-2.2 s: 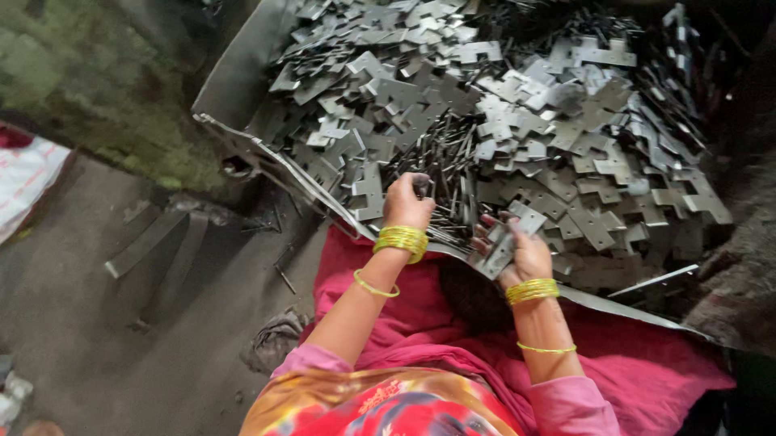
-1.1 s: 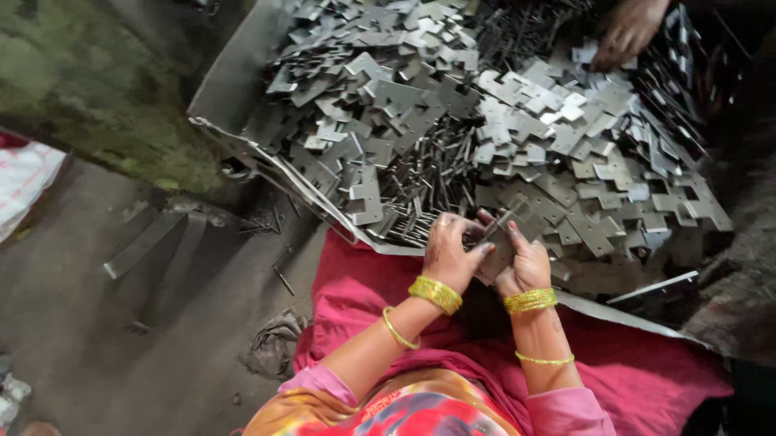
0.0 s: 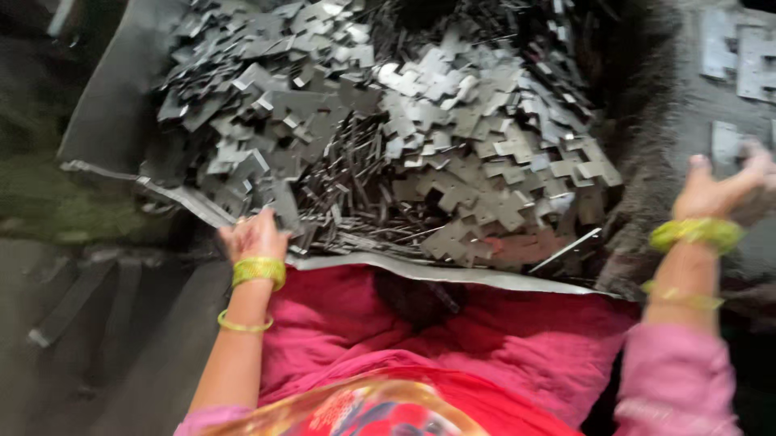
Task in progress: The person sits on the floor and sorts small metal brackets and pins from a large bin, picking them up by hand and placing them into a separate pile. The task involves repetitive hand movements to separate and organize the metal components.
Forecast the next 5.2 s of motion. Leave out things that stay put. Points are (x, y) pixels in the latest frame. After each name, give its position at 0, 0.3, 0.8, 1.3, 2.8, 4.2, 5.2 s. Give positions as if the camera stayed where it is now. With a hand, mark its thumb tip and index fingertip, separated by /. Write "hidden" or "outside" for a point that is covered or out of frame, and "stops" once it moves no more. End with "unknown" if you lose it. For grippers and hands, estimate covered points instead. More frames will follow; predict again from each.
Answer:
notched steel hinge plate: (279, 203) (292, 229) (345, 222) (399, 187) (411, 220) hidden hidden
notched steel hinge plate: hidden hidden hidden hidden hidden (326, 230) (392, 239)
left hand: (288, 236)/(269, 215) (286, 243)/(264, 227) (344, 256)/(324, 250) (337, 234)/(328, 226) (390, 226)/(373, 213) (325, 229)/(312, 210) (385, 235)/(391, 224)
right hand: (702, 160)/(736, 148) (384, 239)/(366, 234) (354, 200)/(334, 216) (413, 196)/(410, 193) (399, 209)/(393, 202) (435, 223)/(416, 228) (420, 226)/(419, 229)

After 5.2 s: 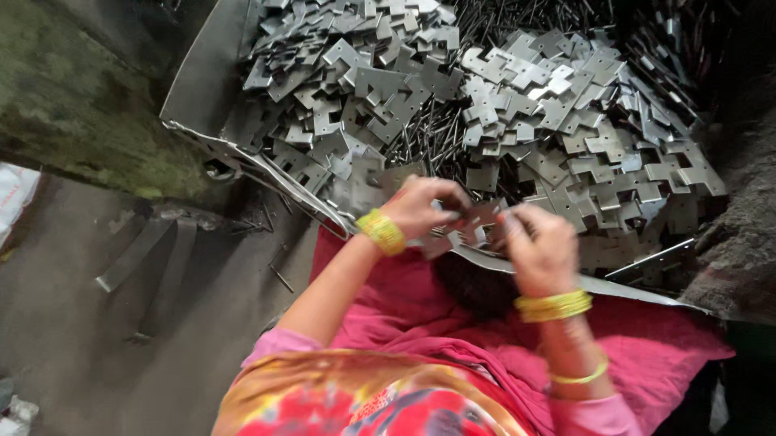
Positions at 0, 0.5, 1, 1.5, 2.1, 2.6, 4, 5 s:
notched steel hinge plate: (467, 224) (487, 226) (559, 218) (504, 222) (675, 278) (501, 220) (486, 215) (498, 219)
notched steel hinge plate: hidden hidden hidden (395, 169) (383, 190) (439, 188) (401, 183) (413, 189)
left hand: (459, 219)/(465, 209) (458, 201)/(440, 159) (401, 178)/(401, 160) (394, 153)/(392, 143) (597, 207)/(598, 202) (430, 166)/(430, 171) (385, 171)/(383, 168) (395, 172)/(395, 169)
right hand: (502, 213)/(498, 216) (516, 198)/(515, 205) (590, 170)/(581, 158) (475, 228)/(482, 228) (705, 249)/(667, 238) (490, 220)/(490, 221) (472, 213)/(474, 215) (485, 216)/(488, 223)

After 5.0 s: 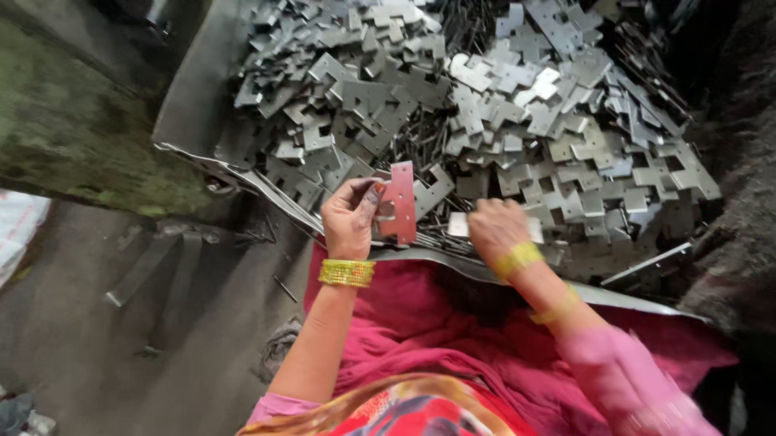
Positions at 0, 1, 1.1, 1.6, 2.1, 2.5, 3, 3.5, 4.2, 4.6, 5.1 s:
notched steel hinge plate: (491, 226) (539, 237) (536, 237) (538, 249) (760, 162) hidden hidden hidden hidden hidden hidden
notched steel hinge plate: (432, 190) (432, 190) (432, 190) (432, 190) (467, 191) (472, 214) (468, 235) (668, 251) (482, 244) (503, 230) (622, 215)
notched steel hinge plate: (399, 202) (383, 202) (383, 202) (383, 202) (383, 202) (383, 202) (383, 202) (383, 202) (383, 202) (383, 202) (400, 191)
left hand: (381, 186)/(382, 182) (526, 218)/(509, 193) (518, 222)/(498, 199) (471, 227)/(457, 222) (448, 190)/(443, 191) (398, 220)/(409, 218) (384, 207)/(397, 203) (523, 214)/(506, 209) (469, 235)/(464, 230) (486, 246)/(481, 237) (406, 187)/(400, 166)
right hand: (478, 224)/(481, 230) (549, 215)/(532, 204) (541, 214)/(529, 203) (586, 265)/(587, 252) (620, 212)/(686, 170) (505, 193)/(482, 172) (479, 234)/(477, 232) (633, 233)/(626, 232) (506, 217)/(483, 212) (500, 215)/(503, 194) (627, 228)/(634, 215)

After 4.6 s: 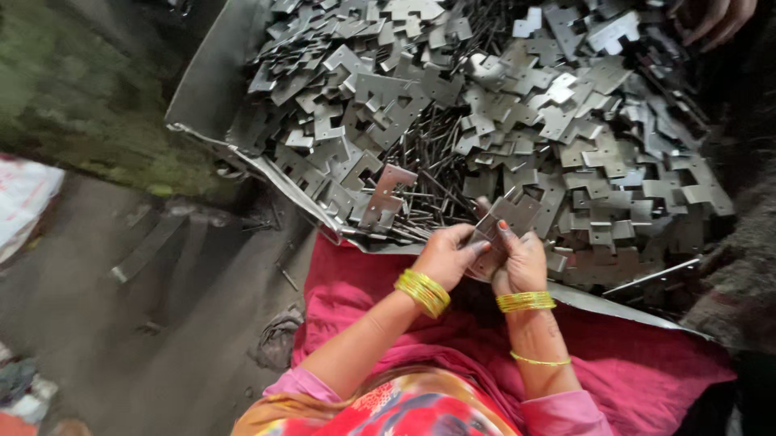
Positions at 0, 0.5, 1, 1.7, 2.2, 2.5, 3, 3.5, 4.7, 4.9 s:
notched steel hinge plate: (503, 228) (625, 221) (727, 221) hidden hidden hidden hidden hidden hidden hidden
notched steel hinge plate: (387, 197) (404, 184) (363, 209) (475, 215) (516, 184) (620, 261) (466, 243) (447, 212) hidden hidden
notched steel hinge plate: hidden hidden hidden (336, 160) (336, 160) (336, 160) (336, 160) (336, 160) (526, 240) (434, 175)
left hand: (487, 246)/(482, 237) (411, 181)/(407, 159) (341, 181)/(327, 179) (425, 247)/(413, 231) (456, 211)/(450, 212) (518, 190)/(508, 197) (468, 205)/(464, 198) (433, 237)/(430, 232) (481, 277)/(495, 249) (380, 244)/(384, 220)
right hand: (504, 216)/(509, 195) (631, 238)/(640, 225) (675, 211)/(676, 205) (468, 203)/(463, 183) (528, 181)/(527, 183) (609, 236)/(607, 232) (492, 207)/(471, 204) (452, 203)/(467, 175) (528, 205)/(511, 196) (451, 191)/(447, 189)

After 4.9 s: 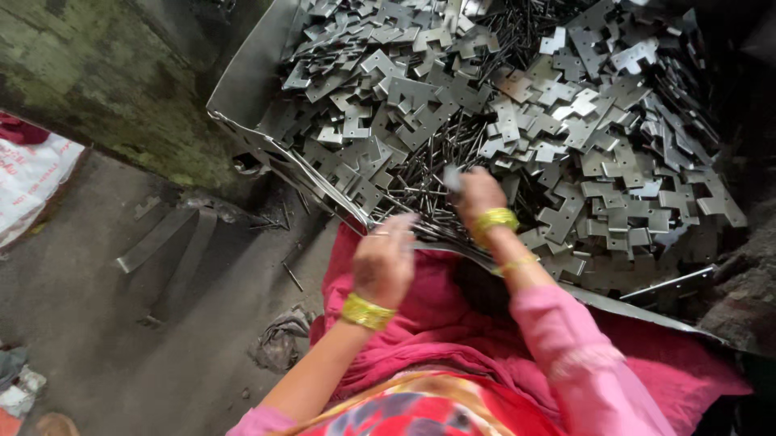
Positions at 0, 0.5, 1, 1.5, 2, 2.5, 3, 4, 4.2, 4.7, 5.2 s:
notched steel hinge plate: (453, 179) (593, 208) (649, 282) (595, 266) (563, 250) (545, 244) (545, 250) hidden hidden hidden hidden
notched steel hinge plate: hidden hidden (472, 188) (512, 224) (492, 207) (526, 203) (540, 240) hidden hidden hidden hidden
notched steel hinge plate: hidden hidden hidden hidden hidden hidden hidden (423, 174) (421, 184) (514, 222) (518, 227)
left hand: (409, 237)/(414, 214) (480, 197)/(482, 189) (467, 209)/(469, 210) (489, 220)/(480, 208) (471, 193)/(479, 166) (516, 190)/(528, 167) (559, 216)/(564, 194) (410, 157)/(411, 159) (405, 172)/(407, 174) (515, 195)/(513, 180) (518, 239)/(514, 230)
right hand: (469, 196)/(465, 194) (560, 207)/(562, 197) (656, 260)/(643, 250) (608, 244)/(595, 239) (568, 229)/(557, 223) (577, 220)/(551, 208) (579, 224)/(557, 216) (517, 192)/(534, 202) (482, 193)/(502, 195) (534, 213)/(524, 204) (541, 205)/(540, 191)

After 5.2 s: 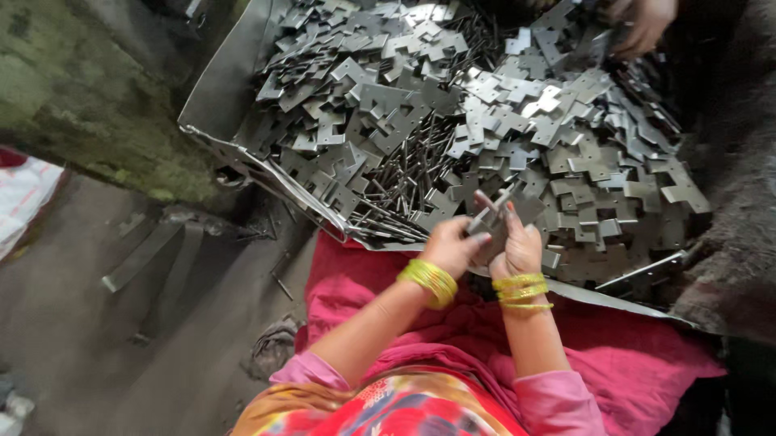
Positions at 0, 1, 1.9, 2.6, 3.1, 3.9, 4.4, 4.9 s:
notched steel hinge plate: (492, 224) outside hidden hidden hidden hidden hidden hidden
notched steel hinge plate: hidden (428, 183) (386, 207) (390, 202) (390, 202) (390, 202) (427, 196) (469, 190)
notched steel hinge plate: hidden hidden (443, 207) (656, 206) (517, 234) (504, 218) (584, 216) hidden
notched steel hinge plate: hidden hidden hidden (468, 210) (449, 216) (492, 222) hidden hidden
left hand: (492, 236)/(488, 227) (428, 189)/(413, 191) (388, 192)/(373, 188) (450, 197)/(453, 187) (436, 216)/(449, 210) (495, 233)/(488, 226) (423, 190)/(406, 177) (459, 172)/(461, 164)
right hand: (512, 201)/(511, 187) (687, 181)/(688, 179) (447, 211)/(448, 206) (638, 196)/(635, 191) (520, 219)/(511, 211) (506, 210)/(501, 200) (601, 230)/(608, 220) unknown

